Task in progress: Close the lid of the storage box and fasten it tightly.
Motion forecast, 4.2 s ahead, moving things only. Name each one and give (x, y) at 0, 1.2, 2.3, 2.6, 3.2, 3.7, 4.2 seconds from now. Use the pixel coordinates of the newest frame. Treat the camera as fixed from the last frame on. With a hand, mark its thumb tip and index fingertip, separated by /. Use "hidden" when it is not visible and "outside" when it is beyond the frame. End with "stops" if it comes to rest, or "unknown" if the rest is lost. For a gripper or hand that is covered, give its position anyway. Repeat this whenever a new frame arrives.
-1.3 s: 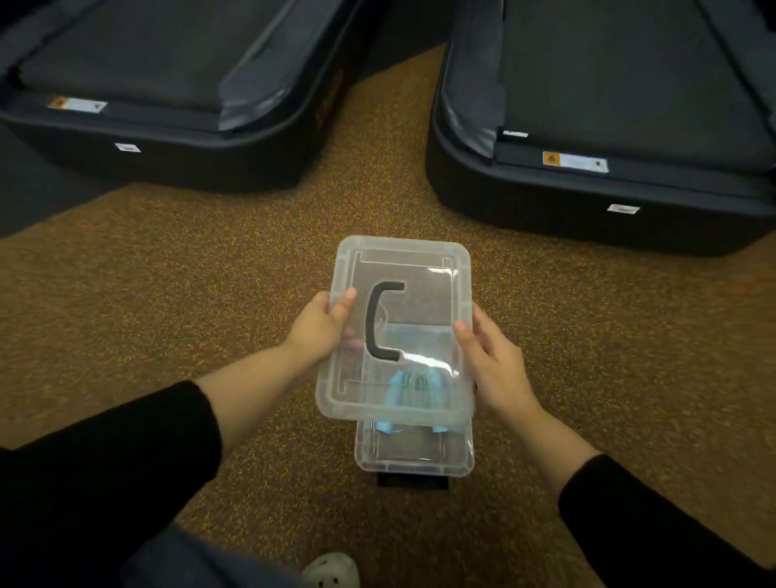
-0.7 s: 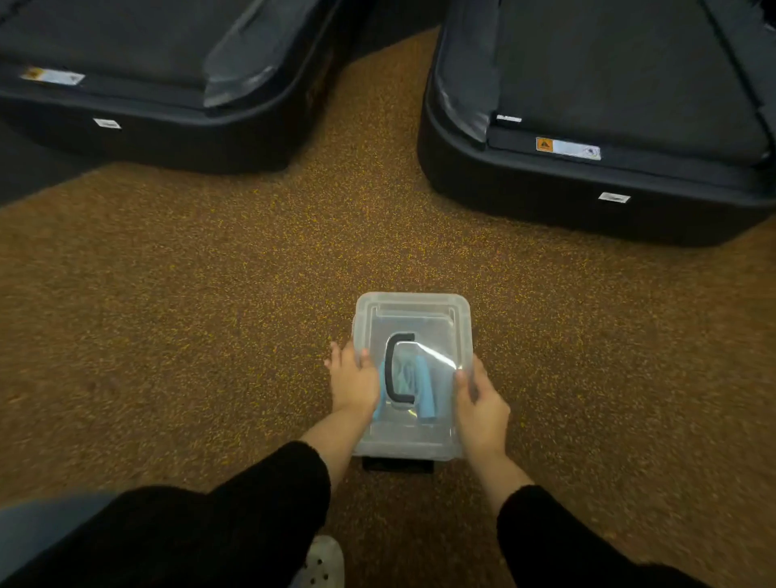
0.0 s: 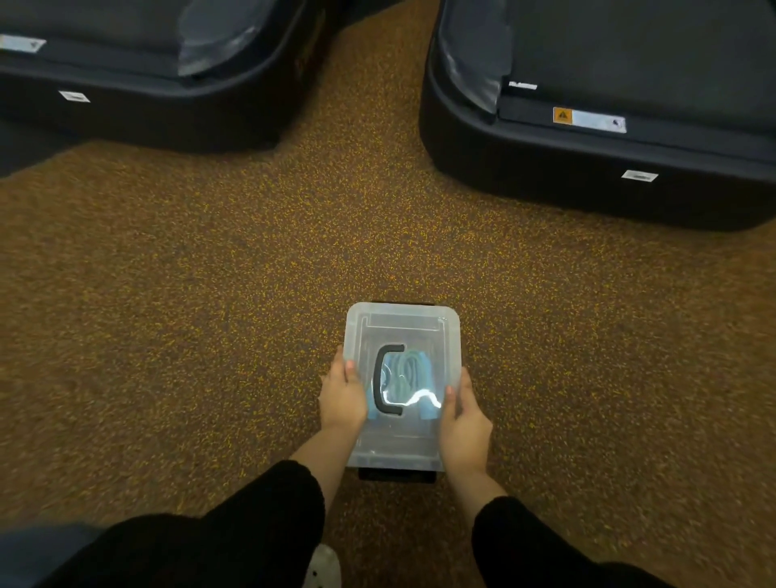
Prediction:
clear plastic lid with black handle: (401, 386) (404, 391) (436, 379) (453, 387) (450, 385) (451, 385) (429, 387)
clear storage box with black latches: (401, 394) (406, 394) (439, 383) (455, 390) (452, 389) (454, 388) (432, 392)
left hand: (347, 360)/(338, 347) (439, 318)/(414, 298) (381, 320)/(346, 348) (396, 338)/(367, 356) (395, 339)/(372, 354) (389, 342)/(368, 349) (362, 353)/(342, 365)
right hand: (450, 389)/(467, 367) (398, 436)/(423, 437) (491, 376)/(494, 373) (506, 379)/(505, 377) (507, 375)/(513, 376) (513, 372)/(516, 378) (491, 359)/(500, 360)

